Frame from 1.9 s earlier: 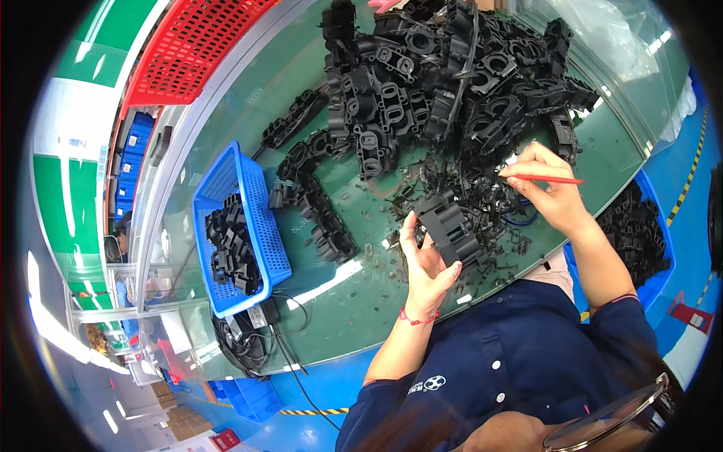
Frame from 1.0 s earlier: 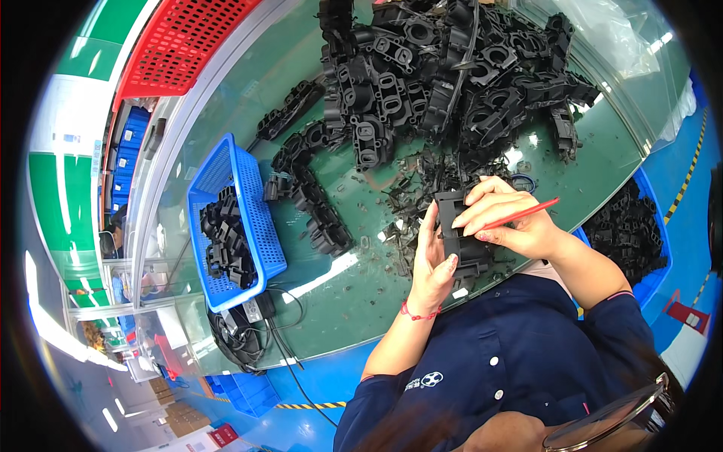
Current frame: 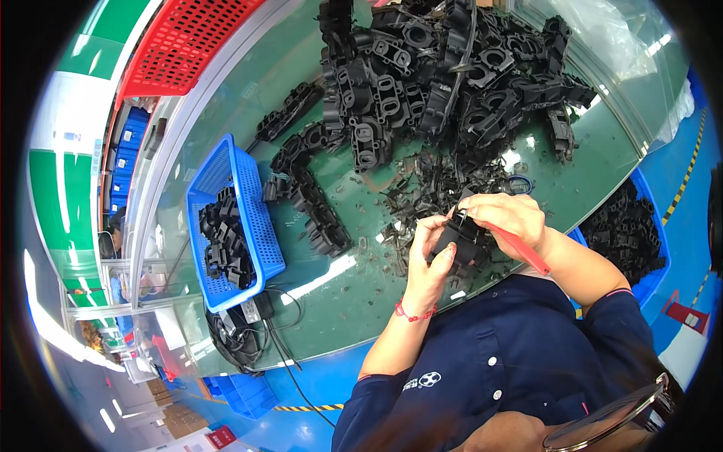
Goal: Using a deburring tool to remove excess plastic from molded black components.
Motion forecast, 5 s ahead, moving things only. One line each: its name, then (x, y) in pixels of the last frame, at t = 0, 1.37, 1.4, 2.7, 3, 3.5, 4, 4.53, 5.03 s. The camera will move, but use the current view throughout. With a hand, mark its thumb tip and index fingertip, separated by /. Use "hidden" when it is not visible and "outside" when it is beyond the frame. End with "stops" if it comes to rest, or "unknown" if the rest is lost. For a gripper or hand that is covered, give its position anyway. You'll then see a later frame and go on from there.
black molded plastic housing: (463, 240) (466, 246) (466, 246) (447, 248) (448, 246) (453, 243) (457, 245) (459, 250) (444, 227)
red-handled deburring knife: (512, 242) (524, 183) (519, 186) (493, 255) (490, 262) (517, 217) (494, 208) (501, 255) (517, 204)
left hand: (454, 245)/(447, 220) (461, 258)/(456, 229) (461, 257)/(457, 227) (437, 235)/(447, 224) (437, 233)/(441, 222) (431, 230)/(442, 223) (441, 230)/(446, 228) (442, 229)/(451, 233) (419, 221)/(435, 207)
right hand: (476, 220)/(475, 210) (489, 179)/(482, 173) (488, 187)/(480, 179) (462, 246)/(456, 237) (462, 243)/(455, 236) (476, 221)/(472, 216) (470, 235)/(464, 228) (481, 233)/(468, 226) (481, 226)/(471, 217)

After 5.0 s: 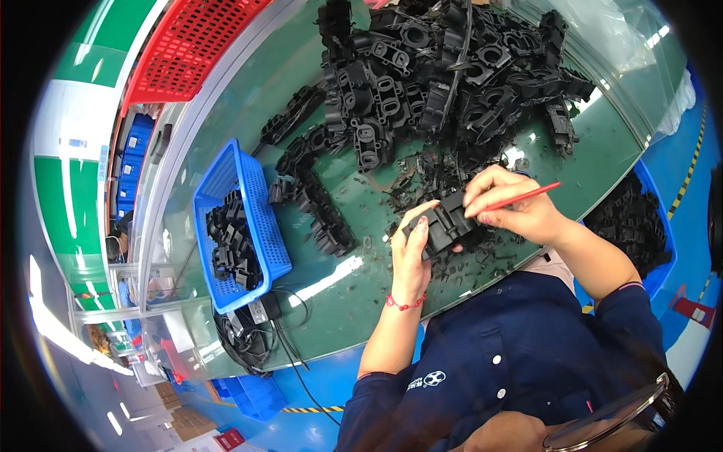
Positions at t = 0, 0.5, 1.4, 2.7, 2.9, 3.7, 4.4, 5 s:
black molded plastic housing: (445, 224) (452, 235) (458, 226) (465, 260) (465, 260) (448, 276) (462, 271) (487, 264)
red-handled deburring knife: (516, 199) (520, 219) (517, 215) (527, 192) (527, 187) (518, 195) (530, 179) (503, 194)
left hand: (420, 218)/(436, 204) (418, 221)/(451, 210) (475, 256)/(412, 199) (465, 248)/(445, 226) (457, 246)/(448, 223) (426, 242)/(470, 233) (448, 261)/(464, 213) (494, 286)/(487, 220)
right hand: (481, 221)/(471, 213) (479, 235)/(471, 229) (483, 225)/(473, 217) (496, 183)/(490, 177) (495, 205)/(484, 201) (494, 231)/(482, 234) (500, 190)/(486, 185) (497, 191)/(472, 196)

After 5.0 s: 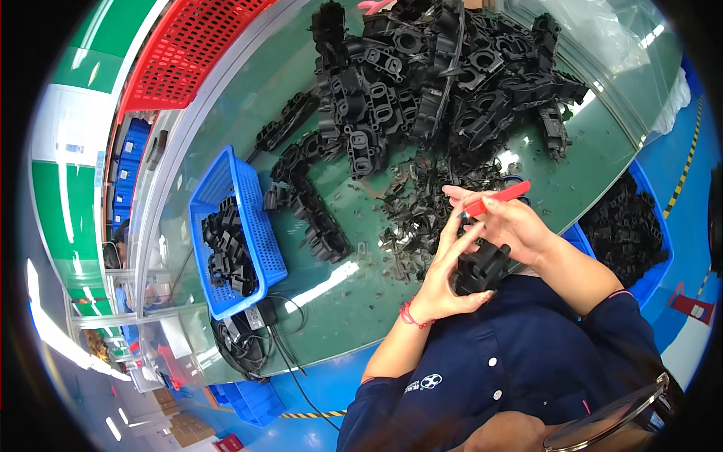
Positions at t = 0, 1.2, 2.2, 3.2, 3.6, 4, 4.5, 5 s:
black molded plastic housing: (480, 269) (451, 246) (431, 243) (444, 247) (455, 250) (463, 259) (453, 259) (478, 275)
red-handled deburring knife: (496, 199) (510, 232) (521, 224) (519, 194) (519, 198) (522, 239) (507, 192) (494, 206)
left hand: (488, 290)/(480, 225) (444, 251)/(425, 218) (419, 246)/(410, 221) (404, 232)/(435, 225) (421, 227)/(452, 225) (420, 232)/(452, 231) (437, 271)/(446, 221) (472, 293)/(468, 217)
right hand: (490, 195)/(465, 201) (473, 240)/(463, 234) (483, 238)/(474, 232) (495, 225)/(482, 226) (496, 240)/(486, 243) (490, 236)/(486, 233) (496, 193)/(474, 188) (490, 201)/(460, 200)

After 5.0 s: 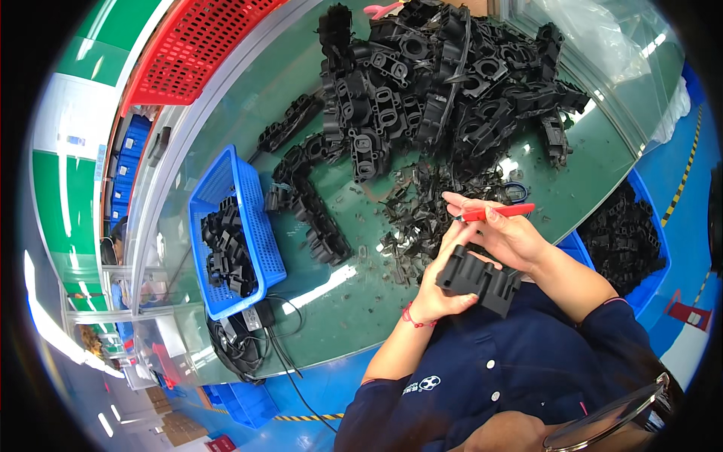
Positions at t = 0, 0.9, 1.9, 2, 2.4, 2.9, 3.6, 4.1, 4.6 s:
black molded plastic housing: (479, 280) (466, 270) (448, 254) (446, 256) (443, 266) (443, 268) (443, 267) (437, 248) (439, 251)
red-handled deburring knife: (496, 212) (510, 226) (542, 193) (538, 188) (502, 217) (502, 219) (506, 262) (511, 206) (500, 226)
left hand: (473, 298)/(470, 223) (459, 275)/(467, 229) (459, 253)/(452, 219) (456, 258)/(451, 222) (456, 268)/(451, 230) (456, 268)/(452, 232) (450, 262)/(452, 238) (441, 254)/(440, 224) (442, 260)/(439, 223)
right hand: (492, 207)/(462, 206) (481, 248)/(468, 240) (497, 195)/(487, 192) (502, 189)/(490, 185) (477, 237)/(467, 226) (477, 239)/(470, 233) (476, 248)/(468, 240) (480, 222)/(473, 216) (475, 246)/(468, 240)

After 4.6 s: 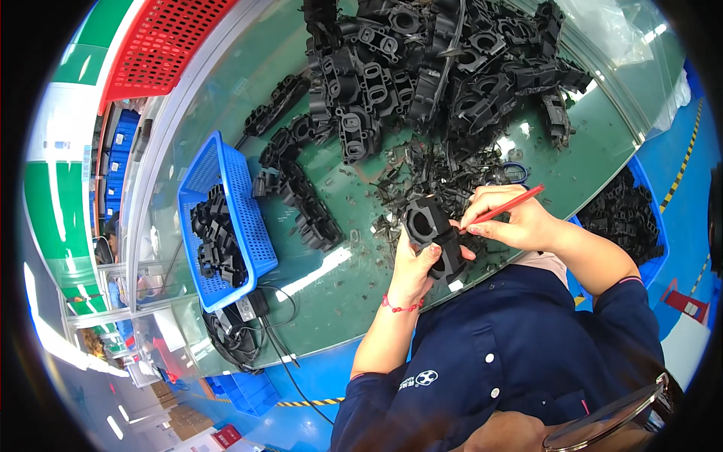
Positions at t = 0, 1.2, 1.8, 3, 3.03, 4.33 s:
black molded plastic housing: (435, 236) (437, 239) (420, 226) (421, 218) (421, 218) (435, 232)
red-handled deburring knife: (500, 209) (502, 275) (507, 209) (497, 264) (496, 264) (507, 211)
left hand: (438, 246)/(434, 205) (420, 237)/(444, 214) (409, 221)/(412, 200) (414, 207)/(420, 202) (413, 207)/(421, 202) (445, 242)/(433, 216)
right hand: (473, 231)/(465, 224) (472, 253)/(468, 244) (477, 232)/(469, 226) (467, 244)/(467, 242) (466, 243)/(467, 242) (479, 220)/(467, 215)

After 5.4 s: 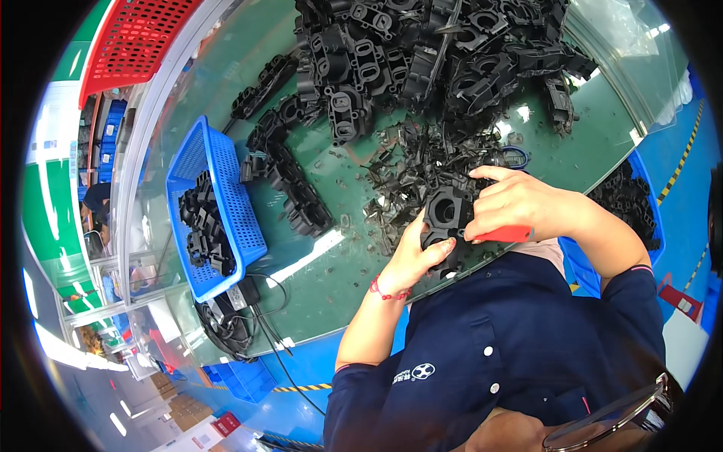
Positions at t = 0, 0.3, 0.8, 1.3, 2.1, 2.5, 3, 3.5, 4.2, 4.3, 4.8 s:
black molded plastic housing: (447, 220) (446, 228) (445, 223) (431, 215) (436, 216) (428, 219) (438, 216) (428, 219) (438, 224) (437, 225) (451, 228)
red-handled deburring knife: (500, 234) (510, 266) (496, 267) (503, 195) (488, 190) (488, 194) (469, 207) (482, 191) (469, 189) (482, 181) (475, 192)
left hand: (449, 241)/(448, 206) (440, 238)/(454, 215) (436, 222)/(453, 221) (436, 225)/(438, 198) (461, 236)/(427, 182) (440, 233)/(426, 201) (461, 231)/(422, 185) (439, 228)/(429, 202) (458, 246)/(428, 195) (457, 248)/(428, 195) (465, 251)/(436, 194)
right hand: (491, 238)/(477, 235) (487, 248)/(478, 243) (480, 240)/(476, 237) (476, 207)/(468, 206) (475, 209)/(472, 211) (466, 220)/(464, 225) (469, 221)/(472, 218) (463, 214)/(466, 218) (470, 203)/(473, 202) (465, 200)/(465, 202) (470, 203)/(475, 202)

